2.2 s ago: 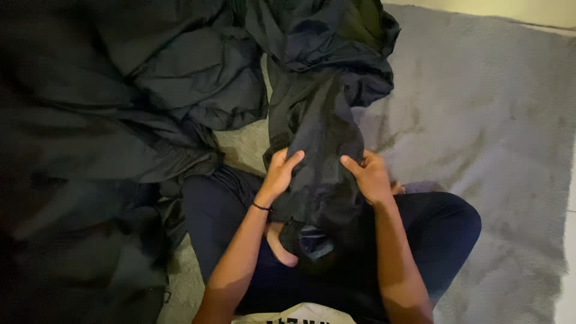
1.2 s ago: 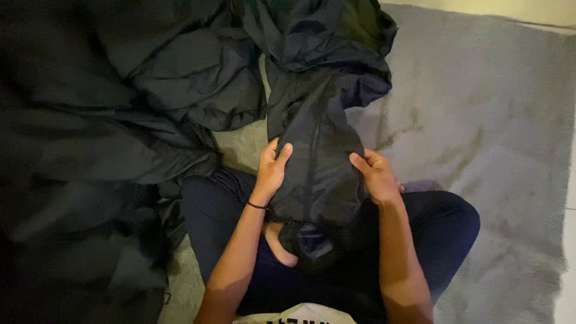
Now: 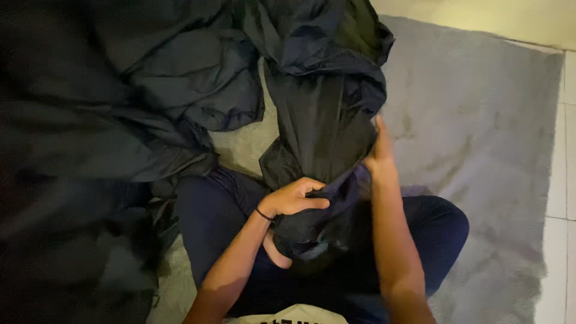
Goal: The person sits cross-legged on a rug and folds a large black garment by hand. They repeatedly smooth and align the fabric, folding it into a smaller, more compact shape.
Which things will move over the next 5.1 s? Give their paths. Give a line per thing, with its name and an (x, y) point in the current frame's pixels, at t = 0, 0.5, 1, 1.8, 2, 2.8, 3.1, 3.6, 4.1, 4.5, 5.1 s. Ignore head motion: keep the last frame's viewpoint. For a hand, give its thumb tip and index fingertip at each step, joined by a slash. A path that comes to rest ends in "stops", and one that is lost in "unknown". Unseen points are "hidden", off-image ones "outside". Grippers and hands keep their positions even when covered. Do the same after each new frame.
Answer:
black garment: (324, 121) (317, 100) (296, 118) (299, 116) (305, 117) (322, 133) (352, 104) (315, 106) (329, 117) (328, 118) (321, 116)
left hand: (326, 202)/(328, 203) (311, 166)/(313, 173) (275, 141)/(284, 153) (306, 157)/(302, 157) (310, 168)/(307, 163) (329, 307)/(335, 300) (327, 203)/(331, 193) (312, 156)/(316, 146) (314, 181)/(317, 175) (302, 156)/(306, 141) (282, 138)/(287, 141)
right hand: (378, 112)/(359, 118) (337, 31)/outside (315, 146)/(321, 155) (342, 157)/(338, 157) (356, 168)/(349, 166) (380, 50)/(373, 54) unknown

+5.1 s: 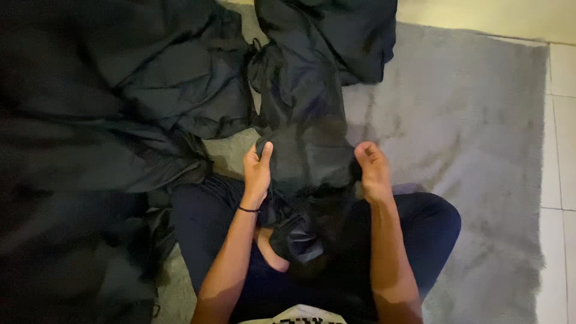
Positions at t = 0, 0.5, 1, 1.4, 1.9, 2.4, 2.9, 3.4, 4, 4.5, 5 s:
left hand: (270, 142)/(276, 144) (282, 147)/(286, 152) (271, 139)/(275, 144) (270, 142)/(274, 151) (285, 156)/(277, 167) (289, 156)/(285, 157) (300, 192)/(300, 193) (293, 179)/(295, 178) (292, 198)/(287, 193) (294, 178)/(293, 174) (289, 171)/(284, 155)
right hand: (358, 149)/(357, 155) (370, 144)/(365, 150) (345, 153)/(346, 160) (341, 158)/(345, 160) (343, 173)/(346, 168) (340, 176)/(341, 173) (340, 196)/(345, 197) (334, 202)/(350, 208) (333, 185)/(334, 185) (324, 196)/(331, 193) (334, 160)/(337, 167)

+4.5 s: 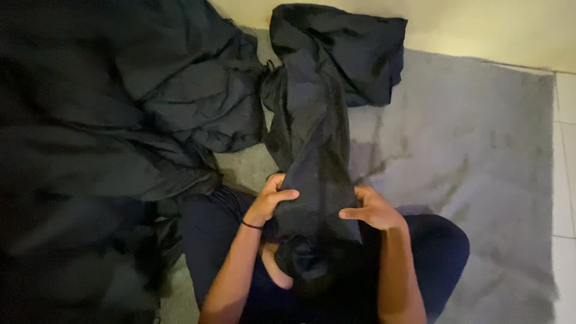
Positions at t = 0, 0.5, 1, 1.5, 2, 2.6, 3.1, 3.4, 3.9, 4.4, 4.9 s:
left hand: (302, 194)/(301, 191) (298, 187)/(293, 172) (289, 168)/(272, 163) (310, 189)/(302, 183) (299, 181)/(292, 187) (276, 161)/(279, 177) (270, 159)/(274, 173) (274, 157)/(280, 172) (279, 157)/(278, 177) (292, 158)/(284, 177) (281, 157)/(281, 173)
right hand: (332, 213)/(338, 211) (342, 178)/(345, 185) (355, 176)/(360, 180) (350, 188)/(347, 192) (356, 178)/(364, 193) (363, 172)/(361, 184) (352, 185)/(352, 187) (355, 177)/(355, 189) (346, 185)/(353, 193) (371, 168)/(367, 189) (366, 168)/(366, 180)

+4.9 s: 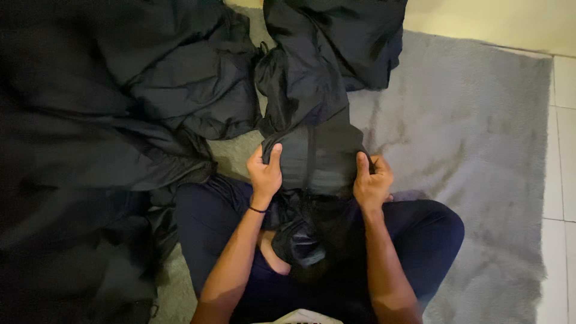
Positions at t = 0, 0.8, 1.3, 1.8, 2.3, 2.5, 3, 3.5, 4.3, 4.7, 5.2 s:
left hand: (275, 143)/(276, 159) (277, 148)/(279, 156) (283, 150)/(280, 156) (272, 146)/(272, 154) (263, 147)/(266, 156) (266, 147)/(269, 157) (263, 147)/(264, 154) (267, 146)/(266, 153) (287, 163)/(279, 178) (291, 154)/(288, 161) (283, 155)/(282, 156)
right hand: (362, 154)/(362, 166) (359, 155)/(366, 165) (368, 151)/(370, 166) (369, 150)/(373, 164) (362, 151)/(367, 164) (367, 151)/(369, 164) (362, 154)/(377, 154) (361, 154)/(364, 162) (367, 156)/(351, 171) (358, 161)/(354, 170) (337, 169)/(339, 174)

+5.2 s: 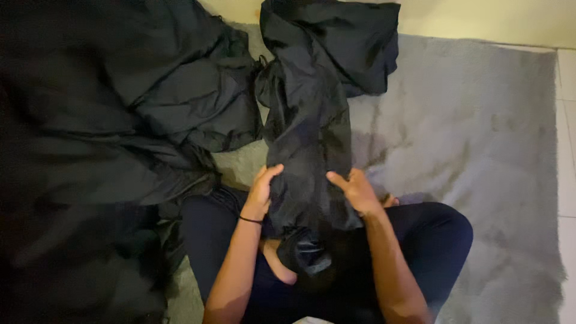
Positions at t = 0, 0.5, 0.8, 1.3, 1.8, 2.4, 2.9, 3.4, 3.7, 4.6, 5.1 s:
left hand: (283, 166)/(283, 167) (272, 157)/(274, 162) (271, 157)/(275, 159) (274, 164)/(267, 158) (287, 168)/(286, 174) (271, 159)/(276, 170) (270, 154)/(271, 172) (270, 157)/(268, 175) (270, 158)/(269, 173) (295, 155)/(288, 163) (257, 152)/(262, 157)
right hand: (338, 177)/(341, 182) (352, 166)/(354, 163) (371, 159)/(367, 165) (376, 163)/(375, 171) (360, 171)/(361, 180) (370, 159)/(370, 174) (383, 156)/(381, 168) (383, 157)/(379, 169) (384, 156)/(379, 169) (359, 154)/(356, 174) (368, 186)/(376, 190)

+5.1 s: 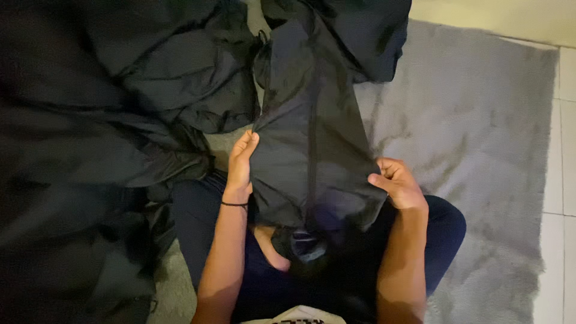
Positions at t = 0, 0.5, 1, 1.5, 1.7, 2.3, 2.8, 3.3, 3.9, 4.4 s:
left hand: (255, 135)/(260, 140) (269, 157)/(271, 153) (279, 153)/(279, 163) (271, 152)/(271, 147) (268, 157)/(276, 144) (267, 133)/(271, 142) (287, 148)/(281, 145) (272, 140)/(267, 147) (261, 138)/(254, 144) (250, 137)/(244, 144)
right hand: (368, 176)/(376, 180) (368, 204)/(379, 203) (353, 152)/(352, 158) (347, 149)/(350, 160) (326, 165)/(337, 168) (354, 143)/(353, 147) (369, 141)/(370, 148) (370, 142)/(379, 147) (381, 145)/(388, 145) (379, 148)/(386, 142)

